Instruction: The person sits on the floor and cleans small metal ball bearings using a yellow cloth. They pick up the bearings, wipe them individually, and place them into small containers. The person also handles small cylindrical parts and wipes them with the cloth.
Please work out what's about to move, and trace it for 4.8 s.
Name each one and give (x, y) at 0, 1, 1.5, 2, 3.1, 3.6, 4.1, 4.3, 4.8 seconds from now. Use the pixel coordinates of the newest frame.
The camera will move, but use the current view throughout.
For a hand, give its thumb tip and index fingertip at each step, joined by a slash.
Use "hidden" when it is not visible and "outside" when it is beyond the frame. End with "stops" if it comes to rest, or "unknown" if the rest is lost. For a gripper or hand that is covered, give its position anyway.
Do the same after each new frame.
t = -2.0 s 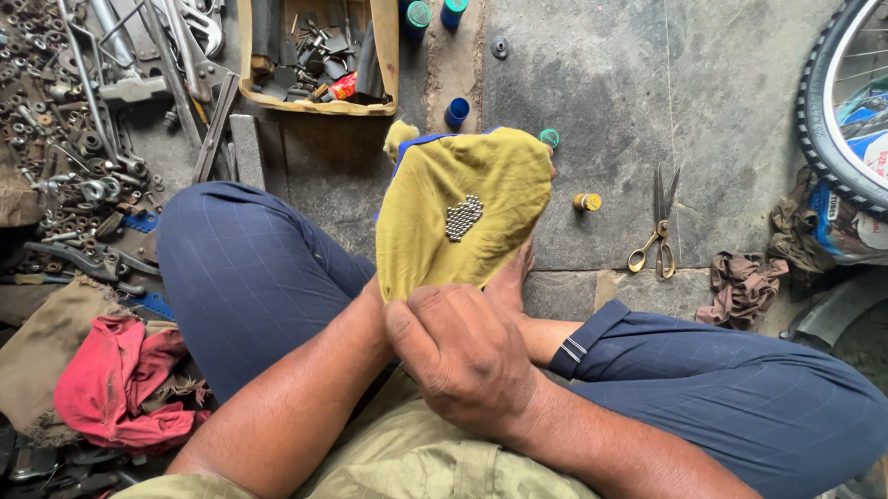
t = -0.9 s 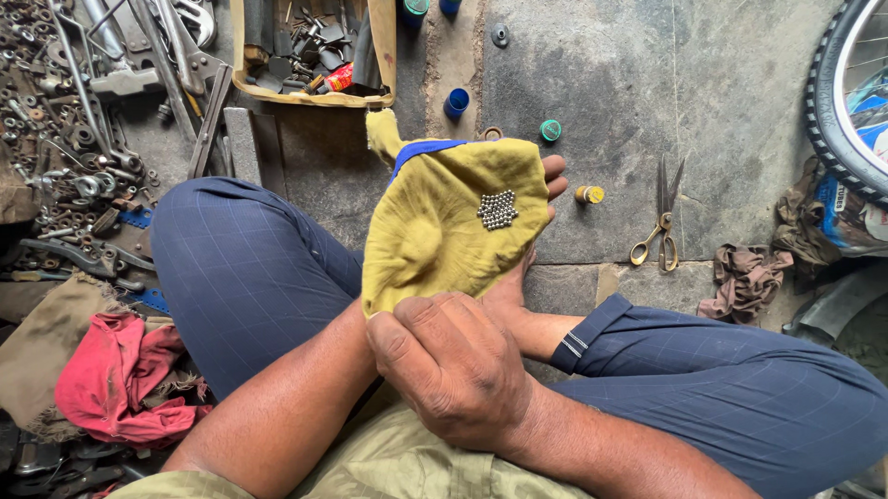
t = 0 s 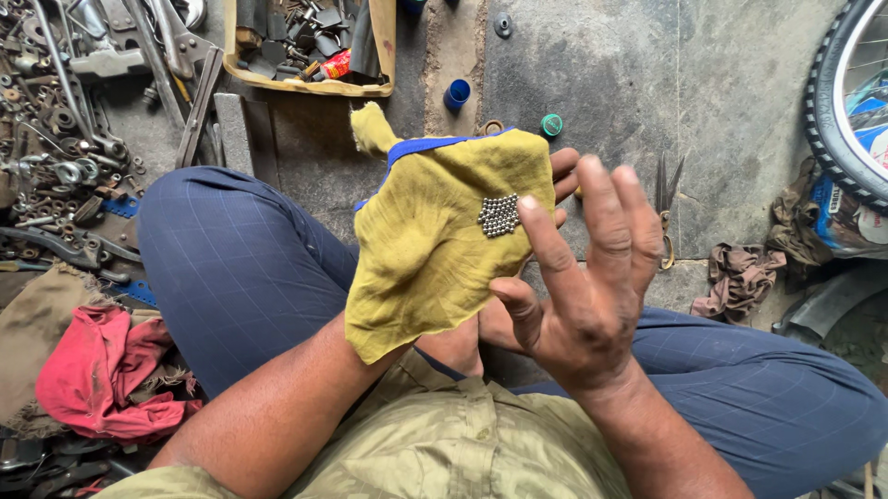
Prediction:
bunch of small steel ball bearings: (498, 215) (480, 213) stops
left hand: (421, 185)/(524, 146) (498, 301)/(526, 147) (433, 201)/(507, 144) (448, 279)/(508, 140) (421, 167)/(521, 138) (408, 171)/(522, 147) (433, 165)/(526, 135) (435, 170)/(522, 140) (424, 175)/(517, 146)
right hand: (489, 289)/(520, 201) (502, 311)/(521, 226) (474, 316)/(491, 220) (465, 333)/(466, 246) (487, 280)/(473, 267) (483, 273)/(456, 252) (478, 282)/(457, 265) (499, 273)/(474, 256) (494, 275)/(476, 260)

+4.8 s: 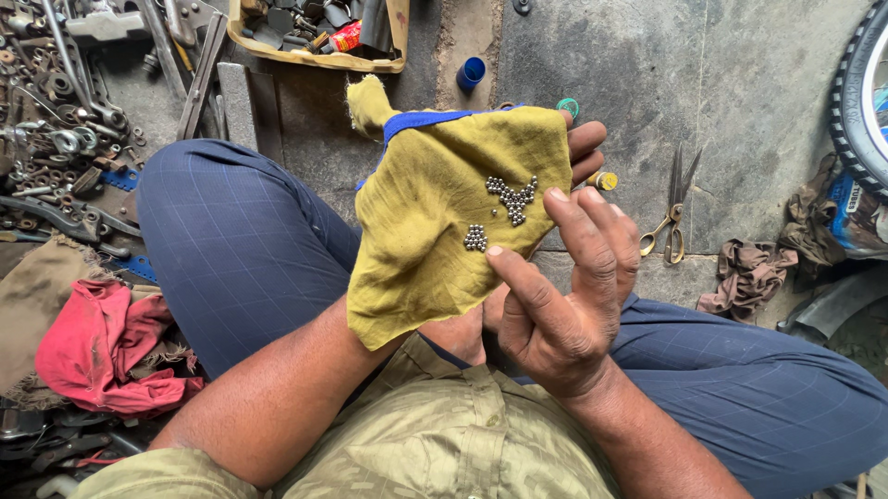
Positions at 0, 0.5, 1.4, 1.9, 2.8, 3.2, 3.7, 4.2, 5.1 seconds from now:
bunch of small steel ball bearings: (505, 205) (503, 206) (502, 205) (500, 203) (490, 212) (490, 215) (489, 224) (484, 228) (479, 233)
left hand: (446, 161)/(547, 133) (440, 157)/(550, 129) (447, 160)/(551, 119) (454, 161)/(554, 127) (429, 155)/(553, 122) (436, 149)/(557, 119) (473, 213)/(555, 122) (437, 154)/(556, 122) (448, 158)/(554, 124)
right hand: (512, 270)/(494, 254) (501, 279)/(485, 255) (551, 240)/(540, 204) (489, 281)/(495, 219) (493, 281)/(523, 179) (480, 303)/(501, 204) (517, 303)/(525, 212) (484, 302)/(506, 200) (491, 293)/(513, 194)

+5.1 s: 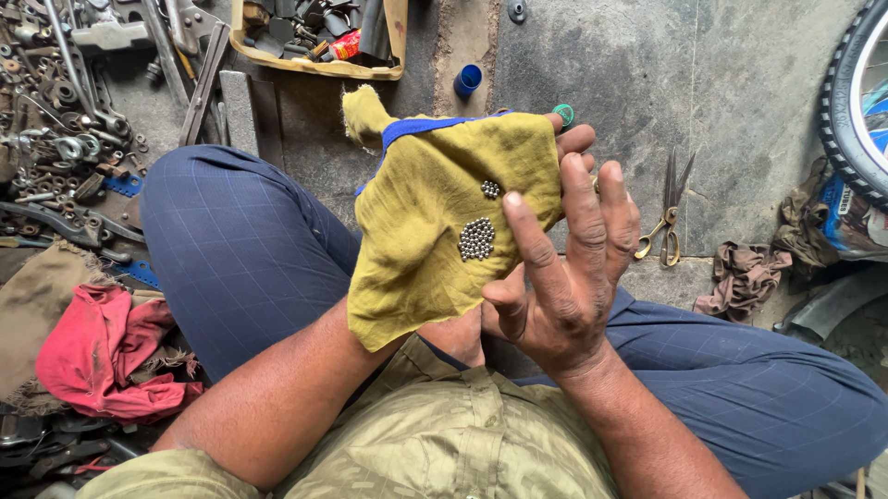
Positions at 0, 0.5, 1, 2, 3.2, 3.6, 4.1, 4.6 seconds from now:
left hand: (447, 163)/(549, 130) (418, 159)/(545, 124) (443, 145)/(548, 123) (457, 209)/(465, 168) (456, 142)/(547, 114) (438, 149)/(552, 125) (446, 155)/(553, 123) (453, 153)/(544, 128)
right hand: (489, 293)/(510, 197) (497, 298)/(511, 193) (486, 315)/(493, 212) (537, 173)/(556, 139) (497, 292)/(504, 231) (464, 318)/(472, 241) (469, 314)/(475, 232) (491, 311)/(496, 223)

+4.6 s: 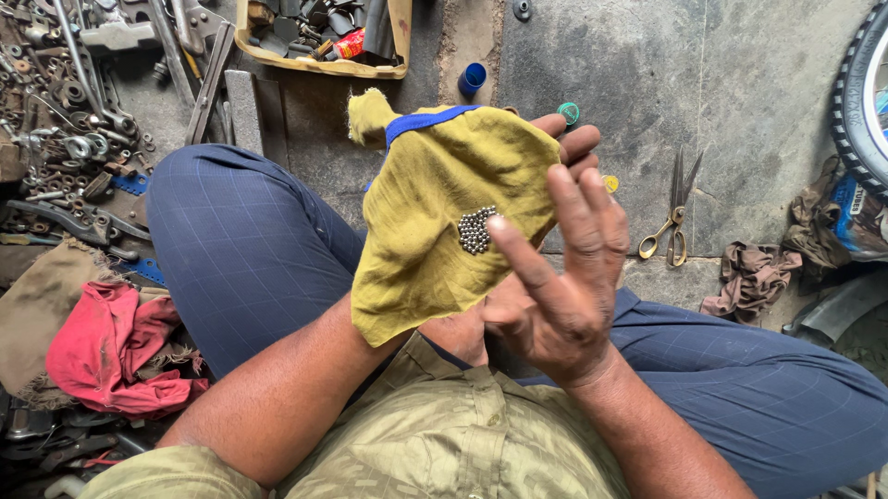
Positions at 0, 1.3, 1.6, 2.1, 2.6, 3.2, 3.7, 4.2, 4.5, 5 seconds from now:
left hand: (453, 150)/(546, 125) (475, 143)/(543, 115) (477, 142)/(549, 117) (493, 152)/(556, 120) (475, 143)/(544, 114) (475, 141)/(546, 111) (476, 140)/(545, 111) (480, 130)/(553, 112) stops
right hand: (491, 310)/(498, 221) (510, 239)/(523, 213) (499, 240)/(510, 217) (504, 241)/(512, 225) (547, 258)/(538, 235) (547, 240)/(527, 221) (565, 235)/(557, 221) (497, 277)/(478, 241) (494, 278)/(475, 240) (514, 258)/(501, 217)

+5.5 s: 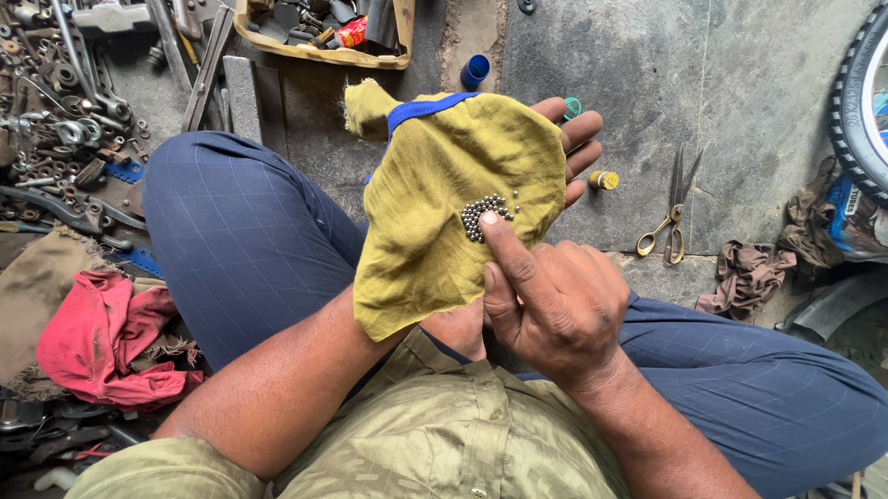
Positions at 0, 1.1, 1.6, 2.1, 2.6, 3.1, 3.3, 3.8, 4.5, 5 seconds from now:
yellow cloth with blue trim: (454, 205) (452, 209) (448, 206) (453, 209) (452, 207) (452, 207) (454, 207) (450, 206) (442, 196) (387, 175)
bunch of small steel ball bearings: (483, 216) (477, 229) (479, 222) (482, 225) (482, 225) (481, 226) (483, 225) (477, 222) (471, 208) (418, 160)
left hand: (475, 127)/(558, 105) (485, 127)/(562, 110) (472, 121)/(556, 104) (484, 130)/(561, 111) (480, 128)/(558, 107) (477, 121)/(560, 105) (474, 121)/(559, 109) (464, 122)/(551, 106) (458, 119)/(540, 93) (367, 84)/(438, 64)
right hand: (488, 261)/(486, 213) (464, 272)/(491, 200) (481, 277)/(514, 207) (471, 289)/(499, 218) (475, 281)/(513, 202) (500, 285)/(522, 220) (491, 278)/(514, 222) (613, 224)/(578, 206) (674, 173)/(593, 164) (495, 197)/(491, 194)

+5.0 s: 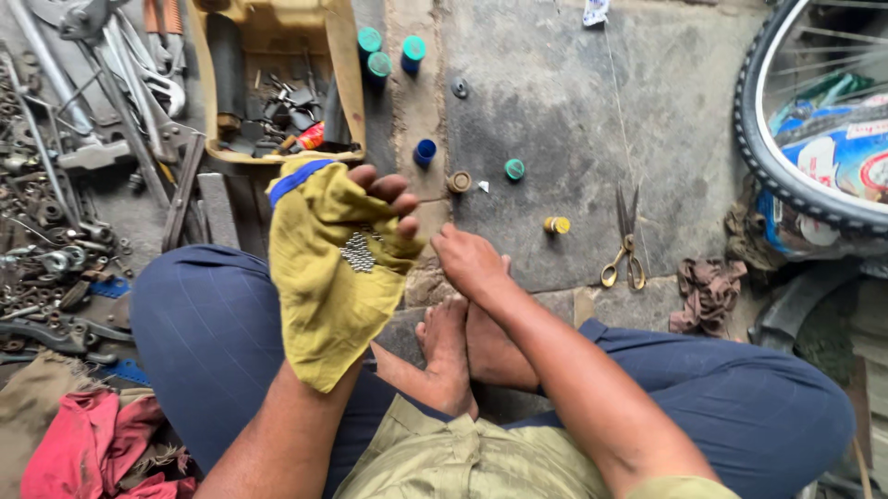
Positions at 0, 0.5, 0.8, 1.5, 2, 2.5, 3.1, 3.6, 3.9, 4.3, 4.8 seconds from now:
yellow cloth with blue trim: (333, 270) (281, 236) (289, 238) (358, 256) (376, 268) (377, 289) (380, 310) (376, 313) (372, 309) (368, 310) (405, 314)
bunch of small steel ball bearings: (358, 252) (304, 223) (311, 224) (389, 239) (415, 244) (414, 269) (437, 280) (442, 273) (446, 264) hidden hidden
small open blue container: (425, 151) (425, 151) (421, 146) (505, 193) (491, 197) (503, 225) (456, 249) (450, 249) (448, 250) (445, 250) (460, 239)
left hand: (304, 200)/(361, 175) (239, 175)/(298, 156) (262, 166)/(308, 142) (344, 185)/(410, 167) (376, 205)/(427, 198) (382, 224)/(427, 224) (425, 275)/(435, 241) (437, 291)/(435, 249) (406, 262)/(424, 248) (384, 256)/(413, 237) (381, 297)/(367, 288)
right hand: (446, 255)/(442, 252) (419, 177)/(429, 148) (408, 154)/(421, 122) (461, 198)/(468, 182) (456, 208)/(463, 192) (480, 244)/(479, 206) (448, 266)/(431, 229) (449, 266)/(427, 230) (445, 268)/(426, 232) (441, 266)/(425, 232) (444, 259)/(444, 220)

